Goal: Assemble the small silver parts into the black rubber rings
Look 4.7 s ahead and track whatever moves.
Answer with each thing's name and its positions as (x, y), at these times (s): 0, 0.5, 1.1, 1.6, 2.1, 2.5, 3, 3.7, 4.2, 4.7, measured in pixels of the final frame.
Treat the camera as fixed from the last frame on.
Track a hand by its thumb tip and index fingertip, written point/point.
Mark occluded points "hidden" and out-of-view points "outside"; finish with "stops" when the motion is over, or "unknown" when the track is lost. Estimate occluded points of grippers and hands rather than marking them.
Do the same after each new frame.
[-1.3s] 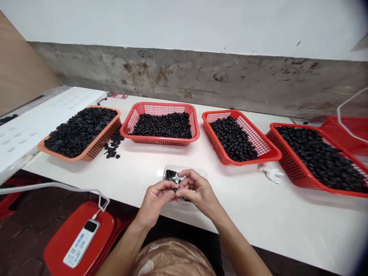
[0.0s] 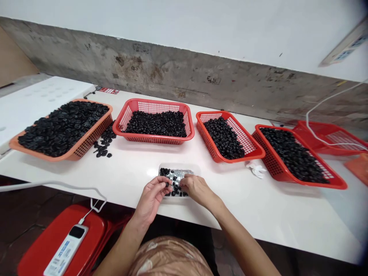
black rubber ring: (167, 184) (167, 184) (176, 183) (181, 184) (182, 185) (182, 185) (185, 190) (185, 187) (186, 188) (184, 191)
left hand: (167, 183)/(168, 181) (167, 182)/(168, 180) (177, 180)/(179, 178) (182, 184)/(184, 184) (183, 184)/(182, 176) (182, 187)/(180, 176) (185, 189)/(185, 177) (185, 185)/(181, 176) (188, 188)/(188, 192) (186, 190)/(190, 194)
right hand: (185, 184)/(182, 186) (183, 182)/(180, 183) (185, 176)/(181, 175) (184, 186)/(176, 181) (187, 182)/(182, 180) (188, 186)/(180, 183) (192, 185)/(186, 185) (187, 191)/(184, 181) (183, 190)/(181, 179) (181, 192)/(180, 187)

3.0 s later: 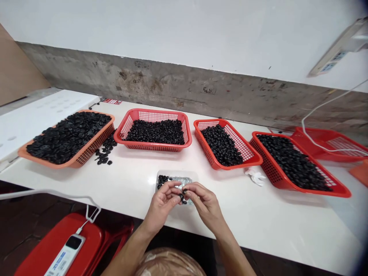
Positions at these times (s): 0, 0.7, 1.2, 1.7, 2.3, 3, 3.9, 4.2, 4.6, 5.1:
left hand: (181, 196)/(181, 184) (181, 192)/(178, 183) (183, 194)/(184, 199) (181, 197)/(185, 200) (181, 200)/(186, 200) (164, 187)/(165, 183) (169, 191)/(169, 186) (172, 193)/(173, 192) (176, 192)/(180, 191) (172, 187)/(172, 184)
right hand: (187, 192)/(181, 192) (183, 198)/(180, 187) (179, 197)/(177, 186) (177, 198)/(176, 193) (175, 205)/(177, 202) (176, 192)/(177, 192) (183, 188)/(181, 191) (181, 187)/(180, 189) (177, 190)/(180, 193) (181, 189)/(182, 191)

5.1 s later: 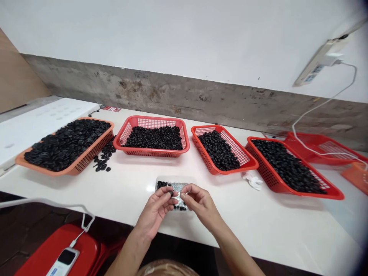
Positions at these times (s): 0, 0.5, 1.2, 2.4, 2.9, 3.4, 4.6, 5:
black rubber ring: (171, 193) (172, 195) (171, 205) (164, 196) (163, 196) (164, 196) (174, 198) (173, 198)
left hand: (171, 192)/(171, 190) (171, 192)/(171, 191) (172, 206)/(172, 199) (163, 194)/(165, 192) (163, 194)/(164, 191) (165, 194)/(166, 193) (174, 197)/(173, 189) (174, 196)/(172, 189)
right hand: (181, 193)/(182, 196) (176, 198)/(175, 200) (174, 207)/(174, 198) (177, 195)/(176, 199) (178, 195)/(177, 199) (176, 194)/(173, 193) (179, 196)/(172, 195) (179, 195)/(173, 195)

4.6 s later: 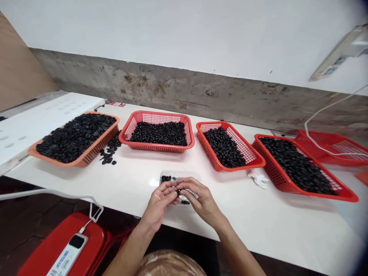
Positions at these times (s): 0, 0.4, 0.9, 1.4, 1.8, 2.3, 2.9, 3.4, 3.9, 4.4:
left hand: (178, 191)/(177, 184) (178, 190)/(176, 183) (179, 187)/(177, 183) (182, 190)/(184, 194) (183, 193)/(187, 196) (185, 196)/(189, 197) (171, 186)/(172, 183) (171, 186)/(172, 183) (174, 189)/(174, 186) (173, 190)/(174, 186)
right hand: (183, 190)/(176, 189) (184, 190)/(177, 189) (181, 195)/(178, 183) (180, 196)/(179, 183) (180, 196)/(179, 186) (181, 202)/(178, 192) (215, 166)/(220, 155) (192, 189)/(192, 193) (192, 189)/(190, 190) (192, 188)/(190, 188)

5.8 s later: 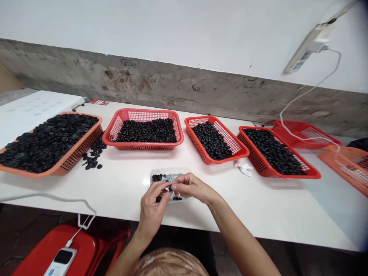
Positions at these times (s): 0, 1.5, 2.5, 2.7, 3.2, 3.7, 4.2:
black rubber ring: (170, 189) (174, 165) (188, 145) (188, 140) (186, 136) stops
small silver metal part: hidden (176, 163) (191, 143) (193, 139) (190, 136) stops
left hand: (169, 191)/(172, 183) (171, 167)/(177, 166) (188, 144)/(189, 144) (190, 140)/(193, 138) (188, 135)/(188, 135) stops
right hand: (170, 186)/(174, 194) (176, 162)/(175, 167) (195, 143)/(189, 142) (198, 141)/(193, 138) (195, 140)/(190, 137) stops

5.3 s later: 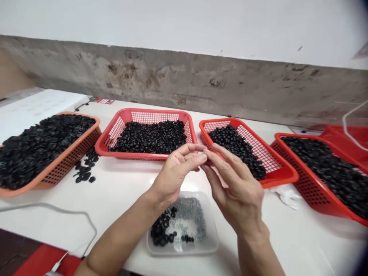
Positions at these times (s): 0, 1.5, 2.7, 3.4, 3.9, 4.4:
black rubber ring: (202, 154) (186, 145) (188, 146) (189, 145) (185, 149) (216, 173)
small silver metal part: hidden hidden hidden hidden (186, 201) (223, 172)
left hand: (205, 154)/(206, 151) (187, 140)/(187, 140) (187, 140)/(188, 142) (189, 145)/(190, 148) (188, 139)/(186, 147) (219, 170)/(222, 171)
right hand: (208, 167)/(205, 150) (188, 208)/(178, 212) (178, 206)/(171, 212) unknown

